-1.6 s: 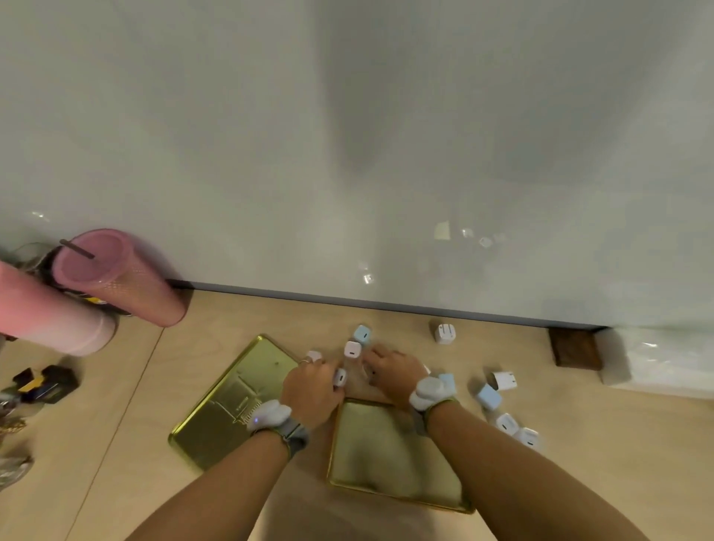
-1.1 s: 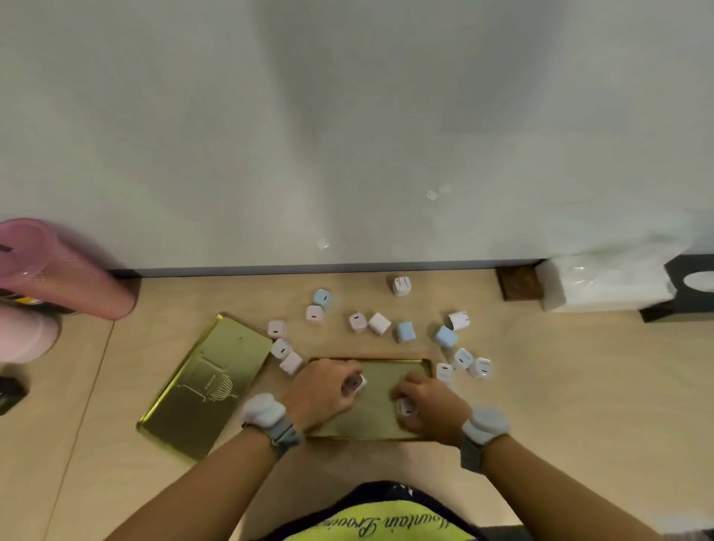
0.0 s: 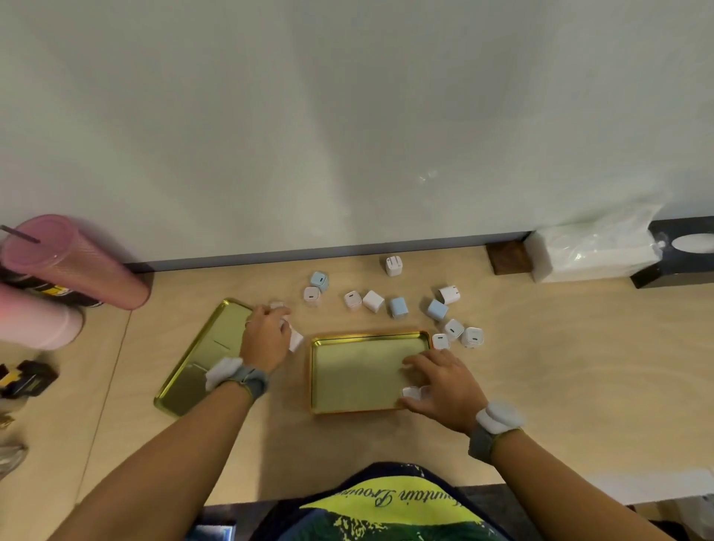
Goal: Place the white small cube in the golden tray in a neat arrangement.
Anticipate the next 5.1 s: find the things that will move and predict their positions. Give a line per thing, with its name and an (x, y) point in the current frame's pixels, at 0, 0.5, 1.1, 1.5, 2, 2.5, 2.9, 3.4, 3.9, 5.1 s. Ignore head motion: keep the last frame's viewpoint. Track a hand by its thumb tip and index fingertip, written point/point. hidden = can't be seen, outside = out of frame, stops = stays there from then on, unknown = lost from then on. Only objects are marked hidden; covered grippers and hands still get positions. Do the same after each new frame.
white cube charger: (286, 325) (296, 325) (397, 399) stops
white cube charger: (440, 341) (440, 341) (440, 341) (440, 341) (442, 348) (425, 349) (361, 374) (363, 396) (368, 402) (368, 402)
white cube charger: (453, 329) (453, 329) (453, 329) (453, 329) (445, 335) (435, 342) (462, 336) (457, 346) (441, 359) (394, 374)
white cube charger: (472, 337) (472, 337) (472, 337) (472, 337) (472, 337) (472, 337) (468, 343) (464, 351) (459, 361) hidden
left hand: (284, 324)/(289, 315) (293, 326)/(293, 317) (402, 400)/(403, 380) (399, 412)/(404, 380) (399, 373)/(398, 363) (435, 358)/(435, 337) (374, 387)/(375, 361) (357, 395)/(372, 373) (386, 368)/(391, 353) (357, 397)/(357, 380)
right hand: (399, 398)/(404, 363) (416, 407)/(414, 371) (429, 402)/(419, 375) (441, 380)/(438, 355) (443, 353)/(440, 341) (424, 351)/(438, 346) (452, 347)/(457, 323) (459, 357)/(453, 340) (446, 367)/(439, 352) (391, 387)/(387, 371)

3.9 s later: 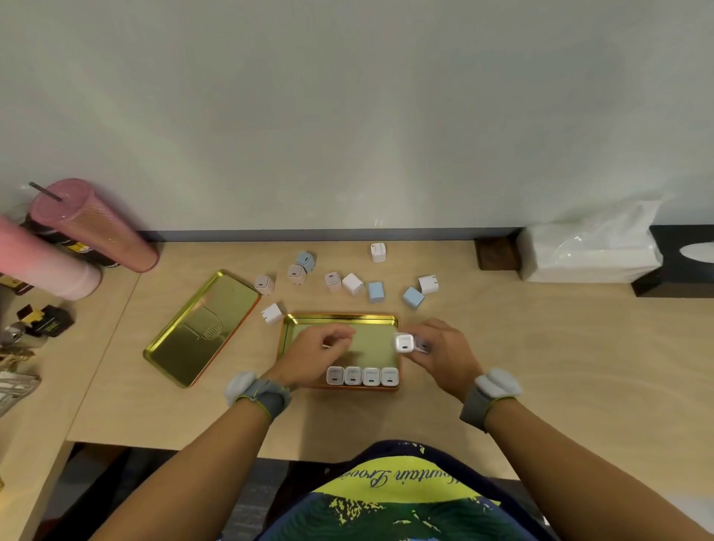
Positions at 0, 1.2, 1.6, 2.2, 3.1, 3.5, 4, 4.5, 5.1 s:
white cube charger: (405, 342) (353, 349) (320, 380) stops
white cube charger: (422, 346) hidden (311, 348) (304, 385) stops
white cube charger: (271, 313) (271, 313) (271, 313) (272, 312) (276, 334) (307, 351) (286, 392) (285, 381) (285, 381)
left hand: (346, 342)/(354, 329) (315, 367)/(321, 353) (279, 380)/(280, 337) (260, 321)/(267, 311) (270, 345)/(268, 319) (274, 359)/(275, 330) (275, 360)/(279, 345) (268, 308)/(271, 309) (351, 278)/(365, 272)
right hand: (405, 349)/(401, 334) (345, 359)/(340, 342) (310, 358)/(299, 340) (292, 392)/(290, 373) (255, 342)/(273, 321) (291, 357)/(298, 344) (281, 400)/(279, 382) (312, 364)/(317, 332) (431, 288)/(423, 269)

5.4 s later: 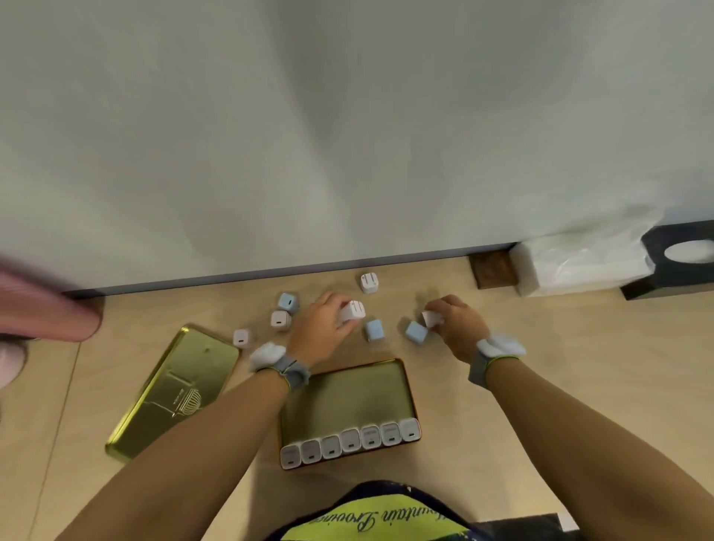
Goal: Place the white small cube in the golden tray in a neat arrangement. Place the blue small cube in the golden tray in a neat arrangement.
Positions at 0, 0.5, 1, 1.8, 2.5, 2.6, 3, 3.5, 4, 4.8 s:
white cube charger: (432, 318) (402, 343) (387, 390) (379, 396) (399, 408) stops
white cube charger: (353, 311) (335, 354) (336, 386) (337, 395) (357, 403) (367, 406) (383, 413) stops
white cube charger: (369, 282) (369, 282) (369, 282) (369, 282) (369, 282) (369, 282) (369, 282) (371, 285) (369, 325) (373, 374)
left hand: (356, 318)/(352, 302) (341, 367)/(337, 347) (337, 398)/(340, 384) (349, 406)/(345, 383) (364, 415)/(361, 391) (373, 417)/(369, 394) (381, 397)/(380, 397) (364, 296)/(376, 273) (367, 311)/(376, 320) (306, 330)/(304, 312)
right hand: (435, 326)/(428, 312) (394, 357)/(399, 342) (388, 403)/(384, 386) (385, 401)/(370, 384) (396, 424)/(388, 396) (398, 440)/(390, 398) (404, 443)/(394, 394) (394, 359)/(392, 354) (380, 345)/(380, 303) (365, 389)/(373, 372)

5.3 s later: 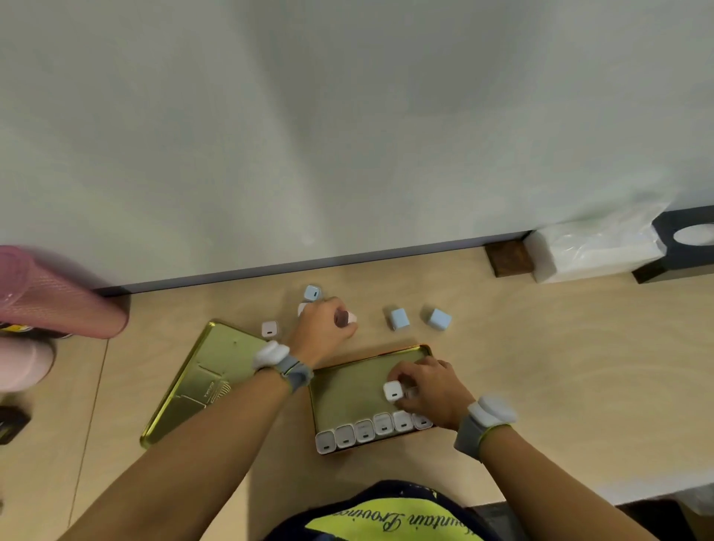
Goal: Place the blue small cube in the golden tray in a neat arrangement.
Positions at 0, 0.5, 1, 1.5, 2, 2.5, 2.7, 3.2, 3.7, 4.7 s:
pale pink cube charger: (349, 318) (363, 360) (378, 406) stops
pale pink cube charger: (302, 309) (302, 309) (302, 309) (306, 309) (321, 323) (320, 325) (326, 328) (359, 406) stops
pale pink cube charger: (269, 329) (269, 329) (269, 329) (270, 330) (272, 330) (277, 345) (287, 361) (335, 403) (342, 416) (344, 417)
blue cube charger: (312, 293) (312, 293) (312, 293) (312, 293) (312, 293) (312, 293) (312, 293) (312, 293) (312, 293) (334, 305)
left hand: (357, 324)/(346, 319) (385, 386)/(354, 403) (378, 392)/(376, 401) (306, 316)/(306, 300) (275, 345)/(276, 315) (277, 358)/(277, 346) (290, 373)/(287, 357) (337, 411)/(335, 395) (346, 445)/(346, 403) (342, 313)/(339, 305)
right hand: (395, 397)/(391, 380) (400, 441)/(387, 390) (398, 438)/(387, 387) (385, 415)/(385, 376) (362, 370)/(359, 349) (323, 333)/(312, 314) (325, 331)/(325, 318) (353, 416)/(348, 400) (363, 449)/(351, 402) (440, 333)/(432, 306)

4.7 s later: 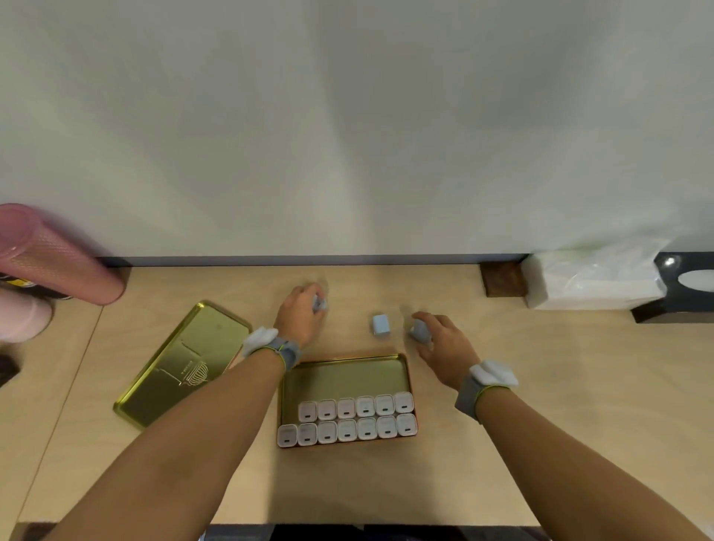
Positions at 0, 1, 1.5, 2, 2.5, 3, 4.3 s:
blue cube charger: (319, 302) hidden hidden (357, 332) (368, 329) (370, 329) (379, 330)
blue cube charger: (380, 325) (394, 311) (409, 315) (398, 333) (387, 332) (390, 330) (394, 329)
blue cube charger: (421, 331) (433, 332) (400, 325) hidden hidden hidden (432, 333)
left hand: (324, 311)/(322, 302) (399, 325)/(393, 305) (400, 331)/(401, 300) (354, 342)/(358, 323) (379, 334)/(380, 319) (385, 334)/(388, 310) (399, 333)/(397, 320)
right hand: (419, 344)/(415, 316) (420, 339)/(431, 313) (406, 328)/(409, 310) (402, 332)/(391, 328) (392, 336)/(393, 320) (391, 336)/(392, 317) (430, 343)/(430, 328)

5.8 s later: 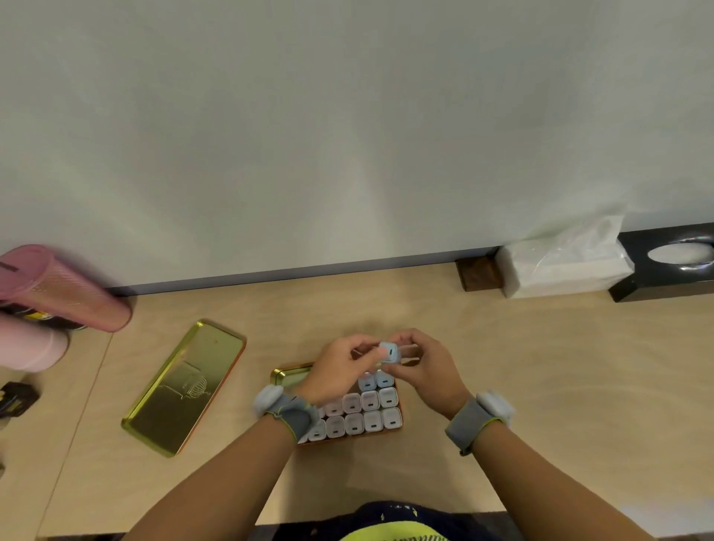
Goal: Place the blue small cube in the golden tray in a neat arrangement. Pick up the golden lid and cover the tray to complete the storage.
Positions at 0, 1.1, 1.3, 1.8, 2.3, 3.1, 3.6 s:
golden lid with red patterned top: (184, 386) (184, 386) (192, 380) (201, 379) (238, 326) (338, 396) (340, 395)
blue cube charger: (389, 352) (346, 384) (346, 384) (346, 384) (346, 384) hidden hidden
left hand: (385, 352)/(386, 348) (235, 361)/(241, 364) (147, 400)/(135, 393) (131, 417)/(126, 420) (161, 364)/(160, 354) (275, 411)/(270, 386) (296, 436)/(277, 382)
right hand: (381, 363)/(388, 346) (320, 412)/(327, 367) (289, 409)/(288, 379) (261, 405)/(257, 390) (326, 294)/(330, 305) (379, 378)/(381, 361) (383, 376)/(384, 355)

